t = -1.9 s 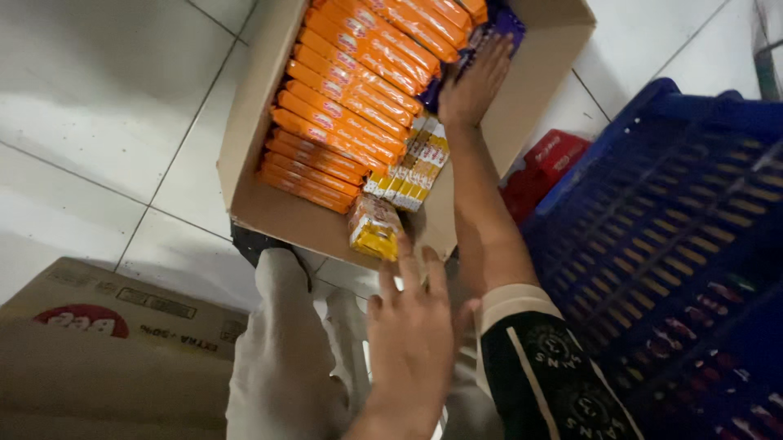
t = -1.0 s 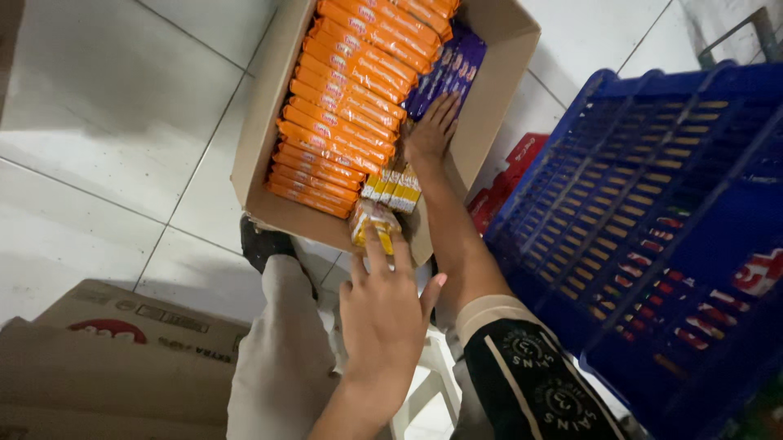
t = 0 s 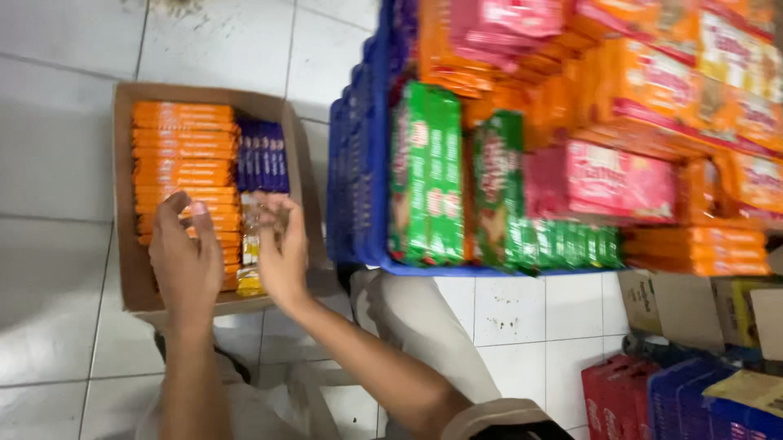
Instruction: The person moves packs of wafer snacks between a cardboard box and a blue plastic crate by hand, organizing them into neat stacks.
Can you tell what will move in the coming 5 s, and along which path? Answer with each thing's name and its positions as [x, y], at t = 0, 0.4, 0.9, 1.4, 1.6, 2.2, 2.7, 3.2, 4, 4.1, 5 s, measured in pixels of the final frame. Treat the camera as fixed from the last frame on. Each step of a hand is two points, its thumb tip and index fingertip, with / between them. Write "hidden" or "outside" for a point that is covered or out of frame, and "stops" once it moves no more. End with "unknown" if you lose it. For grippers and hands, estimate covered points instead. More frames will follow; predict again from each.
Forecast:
pink Tango wafer packs: [606, 181] [606, 181] [596, 199] [626, 270] [557, 278] [221, 251] [177, 201] [165, 203] stops
green Tango wafer packs: [427, 174] [427, 174] [427, 174] [427, 174] [427, 174] [427, 174] [427, 174] [427, 174] [369, 232] [306, 236] [216, 189]
left hand: [199, 211]/[186, 206] [356, 278]/[329, 201] [393, 315]/[358, 200] [341, 317]/[333, 201] [209, 323]/[286, 197] [205, 271]/[209, 268] [183, 192]/[164, 201] [177, 198]/[158, 205] [301, 261]/[308, 268] [278, 288]/[282, 256] [227, 189]/[196, 192]
right hand: [266, 229]/[271, 209] [546, 289]/[558, 275] [544, 237]/[592, 191] [652, 323]/[643, 299] [559, 313]/[533, 290] [272, 254]/[271, 255] [265, 258]/[251, 257] [422, 294]/[432, 279] [436, 358]/[445, 292] [370, 358]/[384, 293] [256, 272]/[263, 237]

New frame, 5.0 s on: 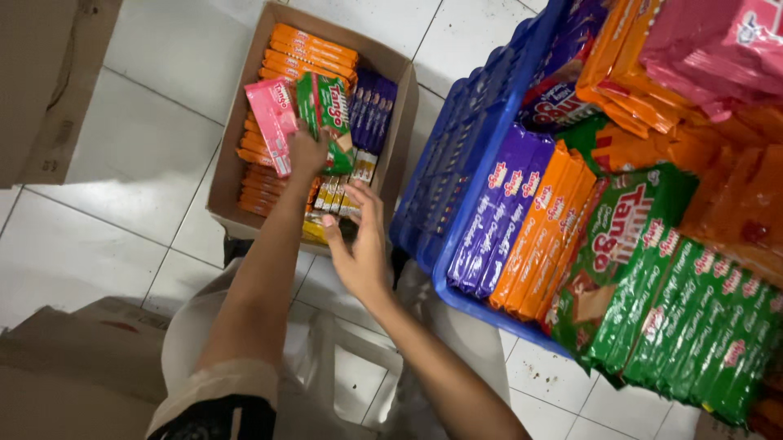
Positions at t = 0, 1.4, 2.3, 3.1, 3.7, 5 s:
green Tango wafer packs: [325, 120] [315, 102] stops
orange Tango wafer packs: outside outside outside outside outside [309, 217]
left hand: [335, 124]/[307, 116] [321, 186]/[328, 173] [370, 273]/[365, 258] [395, 271]/[387, 254] [382, 256]/[381, 243] [323, 225]/[307, 235]
right hand: [327, 222]/[347, 190] [354, 239]/[364, 205] outside outside outside [350, 263]/[377, 226]

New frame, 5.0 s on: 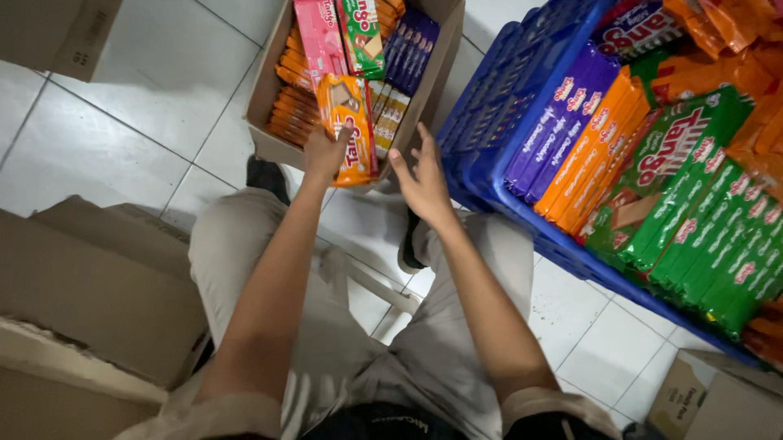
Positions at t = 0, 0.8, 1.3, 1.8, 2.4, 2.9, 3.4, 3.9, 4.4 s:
orange Tango wafer packs: [346, 128] [387, 106] [394, 100] [406, 96] [373, 110] stops
orange Tango wafer packs: outside outside outside outside outside outside [456, 234] [311, 61] [276, 72]
left hand: [367, 127]/[346, 141] [390, 118]/[377, 93] [390, 102]/[389, 94] [432, 109]/[410, 95] [390, 155]/[380, 143] [387, 139]/[379, 130] [326, 147]/[365, 129] [301, 71]/[306, 49] [253, 50]/[227, 46]
right hand: [395, 159]/[421, 132] [405, 156]/[410, 146] [405, 156]/[411, 147] [437, 213]/[429, 194] outside outside [459, 274]/[483, 240] [338, 72]/[355, 56] [307, 123]/[311, 74]

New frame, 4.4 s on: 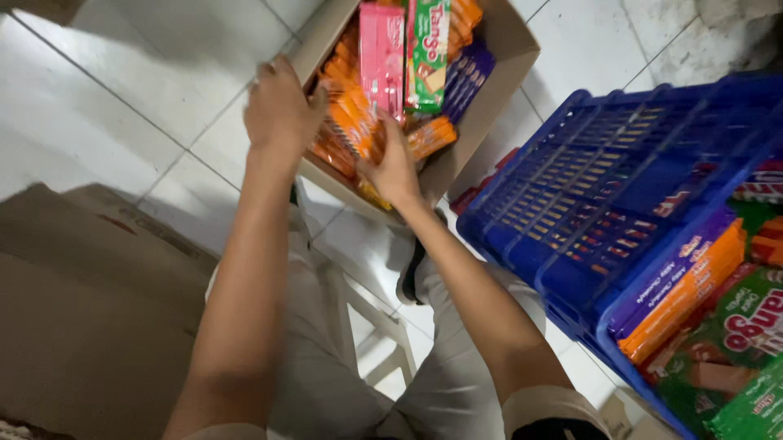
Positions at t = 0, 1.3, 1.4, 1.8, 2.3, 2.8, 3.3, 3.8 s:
orange Tango wafer packs: [428, 138] [428, 138] [428, 138] [428, 138] [417, 145] [419, 140] [391, 124] [340, 132]
orange Tango wafer packs: [352, 122] [339, 109] [337, 109] [345, 105] stops
left hand: [328, 89]/[294, 74] [328, 85]/[290, 76] [330, 86]/[291, 76] [334, 86]/[295, 77] [343, 84]/[305, 76] [346, 82]/[308, 76] [334, 77]/[298, 70] [314, 64]/[295, 72]
right hand: [361, 168]/[380, 118] [356, 134]/[341, 103] [354, 133]/[340, 105] [348, 128]/[341, 94] [424, 151]/[420, 128] [425, 146]/[419, 130] [414, 157]/[412, 123] [338, 165]/[360, 132]

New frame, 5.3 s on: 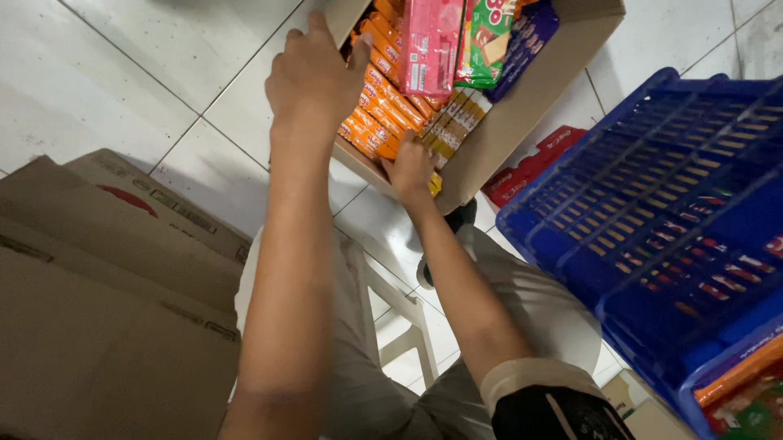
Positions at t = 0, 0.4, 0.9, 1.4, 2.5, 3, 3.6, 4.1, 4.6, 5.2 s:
pink Tango wafer packs: [432, 44] [432, 44] [432, 44] [432, 44] [432, 44] [432, 44] [432, 44] outside [476, 73] [526, 66]
green Tango wafer packs: [486, 40] [486, 40] [486, 40] [494, 33] [520, 21] outside outside outside stops
left hand: [365, 42]/[326, 38] [374, 46]/[332, 43] [373, 43]/[332, 45] [377, 43]/[334, 40] [390, 47]/[348, 50] [405, 57]/[363, 56] [432, 78]/[392, 60] [408, 69]/[364, 59] [504, 85]/[466, 51] [462, 95]/[421, 61]
right hand: [378, 165]/[410, 145] [379, 163]/[400, 146] [382, 164]/[400, 140] [440, 90]/[463, 111] [497, 55]/[531, 54] outside outside [399, 71]/[461, 11] [463, 146]/[451, 118] [493, 78]/[554, 89]

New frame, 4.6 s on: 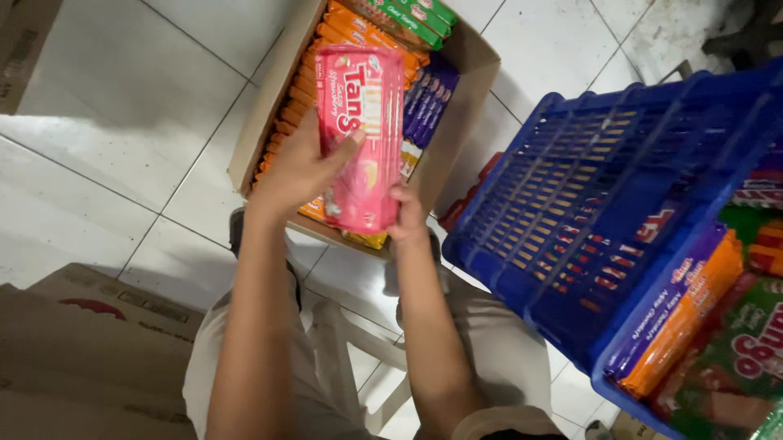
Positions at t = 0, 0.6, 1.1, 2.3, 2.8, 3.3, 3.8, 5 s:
pink Tango wafer packs: [361, 137] [427, 115] [430, 82] [428, 97] stops
white plastic stool: [361, 361] [361, 361] [361, 361] [377, 393] [396, 422] [423, 386] [474, 368] [481, 392]
left hand: [370, 146]/[343, 124] [359, 155]/[324, 134] [360, 150]/[321, 137] [401, 263]/[368, 229] [424, 412]/[409, 396] outside/[379, 432] [454, 416]/[434, 387] [464, 425]/[438, 383]
right hand: [388, 192]/[374, 171] [406, 130]/[461, 128] [411, 86]/[460, 74] [375, 400]/[384, 381] outside outside [445, 395]/[436, 378] outside

